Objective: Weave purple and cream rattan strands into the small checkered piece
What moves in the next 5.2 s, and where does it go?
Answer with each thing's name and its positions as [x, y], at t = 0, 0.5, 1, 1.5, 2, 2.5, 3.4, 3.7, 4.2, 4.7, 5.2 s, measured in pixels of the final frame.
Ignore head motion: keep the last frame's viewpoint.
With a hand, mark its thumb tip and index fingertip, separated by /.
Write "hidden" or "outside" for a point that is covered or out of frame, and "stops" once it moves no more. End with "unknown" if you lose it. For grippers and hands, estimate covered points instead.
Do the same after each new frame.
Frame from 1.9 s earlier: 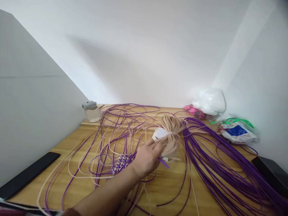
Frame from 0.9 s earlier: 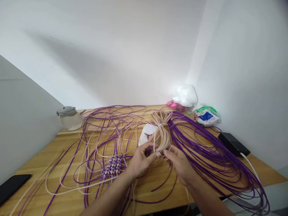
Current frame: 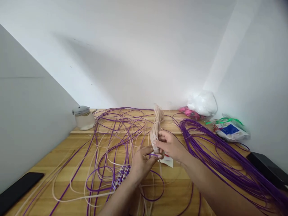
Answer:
bundle of cream rattan strands: [157, 129] [146, 128] [148, 128] [147, 128] [149, 128] [149, 128] [148, 128] [148, 128] [147, 128] [149, 129] [150, 132]
red-handled scissors: [163, 146] [163, 147] [164, 147] [168, 146] [160, 165] [158, 166] [159, 162] [157, 160] [157, 161] [165, 140] [158, 132]
small bunch of purple rattan strands: [154, 155] [140, 150] [140, 149] [140, 149] [143, 149] [144, 149] [144, 149] [143, 148] [142, 148] [145, 151] [150, 156]
left hand: [161, 155]/[162, 156] [151, 148]/[149, 145] [151, 148]/[149, 146] [150, 149]/[148, 144] [154, 152]/[151, 143] [154, 152]/[153, 143] [153, 153]/[153, 143] [152, 153]/[152, 142] [151, 152]/[151, 141] [156, 154]/[154, 149] [159, 158]/[158, 156]
right hand: [153, 142]/[153, 140] [154, 143]/[153, 142] [166, 148]/[165, 148] [169, 149]/[168, 149] [154, 169]/[160, 172] [152, 170]/[160, 173] [153, 164]/[158, 169] [150, 161]/[156, 166] [151, 162]/[156, 168] [162, 133]/[162, 145] [154, 126]/[156, 136]

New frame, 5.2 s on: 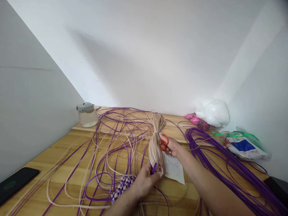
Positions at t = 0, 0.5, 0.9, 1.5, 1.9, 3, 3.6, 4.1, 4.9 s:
red-handled scissors: [163, 140] [163, 139] [162, 140] [163, 140] [161, 141] [163, 141] [161, 140] [162, 138] [173, 162]
small bunch of purple rattan strands: [154, 168] [156, 169] [156, 169] [157, 170] [158, 172] [158, 172] [158, 171] [154, 167] [150, 161]
left hand: [165, 172]/[162, 169] [165, 174]/[163, 169] [165, 173]/[163, 170] [165, 175]/[164, 171] [165, 178]/[164, 173] [164, 181]/[164, 175] [165, 179]/[165, 175] [165, 171]/[162, 170] [159, 166]/[158, 158]
right hand: [159, 133]/[160, 143] [159, 133]/[160, 143] [158, 133]/[160, 143] [159, 134]/[162, 143] [156, 134]/[159, 143] [159, 135]/[162, 143] [156, 135]/[159, 142] [158, 132]/[161, 140] [169, 167]/[164, 155]

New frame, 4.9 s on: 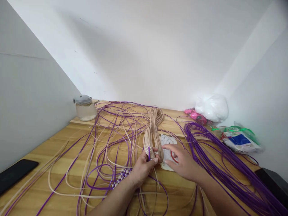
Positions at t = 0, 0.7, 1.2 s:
bundle of cream rattan strands: [153, 132] [155, 130] [177, 95]
left hand: [159, 158]/[157, 151] [156, 153]/[156, 152] [157, 154]/[157, 156]
right hand: [168, 159]/[163, 148] [162, 150]/[160, 142] [194, 98]/[196, 97]

